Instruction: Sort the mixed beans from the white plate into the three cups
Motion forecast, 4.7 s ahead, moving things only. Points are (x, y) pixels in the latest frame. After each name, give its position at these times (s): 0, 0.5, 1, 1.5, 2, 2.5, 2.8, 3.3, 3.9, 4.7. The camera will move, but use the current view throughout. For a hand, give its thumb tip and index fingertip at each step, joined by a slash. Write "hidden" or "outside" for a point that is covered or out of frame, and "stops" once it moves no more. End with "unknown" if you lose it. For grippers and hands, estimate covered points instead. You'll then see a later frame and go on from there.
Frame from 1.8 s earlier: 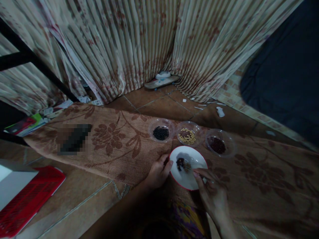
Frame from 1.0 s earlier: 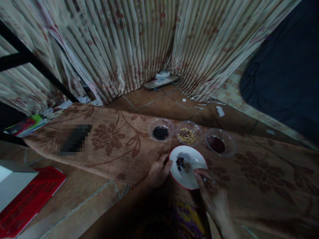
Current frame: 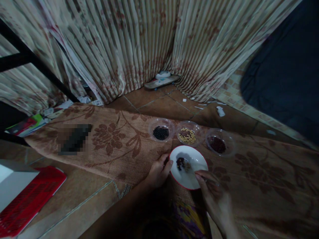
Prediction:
metal tweezers: (198, 173) (198, 173) (196, 172) (197, 172) (199, 170) (198, 171) (199, 171) (195, 145) (198, 171) (197, 172)
right hand: (198, 178)/(196, 175) (197, 178)/(195, 176) (195, 176)/(193, 174) (196, 177)/(194, 175) (200, 175)/(199, 172) (198, 176)/(196, 174) (201, 175)/(199, 173) (189, 142)/(186, 141) (199, 176)/(197, 173) (197, 176)/(195, 174)

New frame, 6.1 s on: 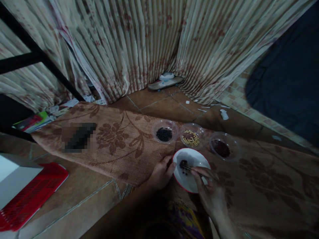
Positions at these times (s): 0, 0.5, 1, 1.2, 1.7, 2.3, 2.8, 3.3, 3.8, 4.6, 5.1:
metal tweezers: (196, 171) (197, 172) (197, 172) (196, 172) (198, 172) (207, 155) (206, 160) (202, 176) stops
right hand: (194, 173)/(191, 170) (194, 175)/(192, 172) (195, 174)/(192, 172) (195, 175)/(192, 172) (196, 175)/(193, 172) (202, 156)/(199, 154) (207, 163)/(205, 161) (202, 181)/(200, 178) stops

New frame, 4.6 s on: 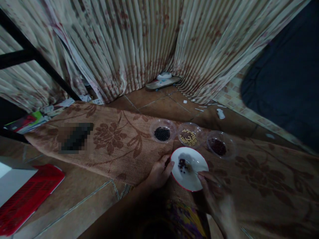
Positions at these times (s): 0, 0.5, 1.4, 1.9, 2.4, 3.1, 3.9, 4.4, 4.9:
metal tweezers: (199, 174) (199, 173) (201, 172) (204, 147) (208, 173) (206, 172) (264, 163) (245, 176) (241, 155)
right hand: (201, 178)/(199, 176) (200, 178)/(198, 175) (203, 176)/(201, 174) (198, 145)/(194, 145) (213, 179)/(210, 177) (205, 174)/(202, 172) (252, 159)/(246, 157) (241, 172)/(236, 171) (239, 153)/(235, 152)

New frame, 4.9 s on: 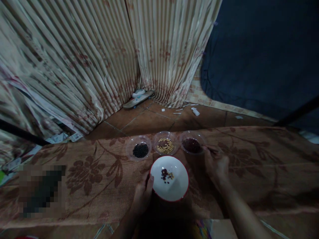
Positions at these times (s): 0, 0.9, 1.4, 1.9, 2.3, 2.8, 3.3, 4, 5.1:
metal tweezers: (208, 149) (206, 148) (204, 143) (191, 169) (185, 182) (183, 182) (187, 153) (187, 183) (191, 155)
right hand: (205, 148)/(204, 147) (203, 147)/(202, 147) (199, 143)/(196, 142) (192, 171)/(191, 168) (185, 186)/(184, 184) (185, 186)/(184, 184) (183, 157)/(182, 156) (188, 187)/(187, 184) (187, 156)/(186, 154)

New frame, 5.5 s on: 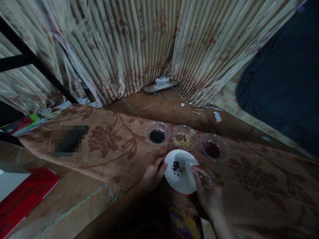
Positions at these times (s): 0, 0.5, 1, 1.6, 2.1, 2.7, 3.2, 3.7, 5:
metal tweezers: (198, 171) (191, 172) (193, 174) (192, 174) (192, 174) (247, 168) (196, 176) (194, 175) (195, 173)
right hand: (194, 173)/(191, 170) (190, 174)/(188, 171) (191, 175)/(190, 172) (191, 177)/(189, 173) (190, 175)/(188, 172) (240, 162)/(237, 161) (195, 179)/(192, 175) (193, 178)/(190, 175) (193, 175)/(191, 173)

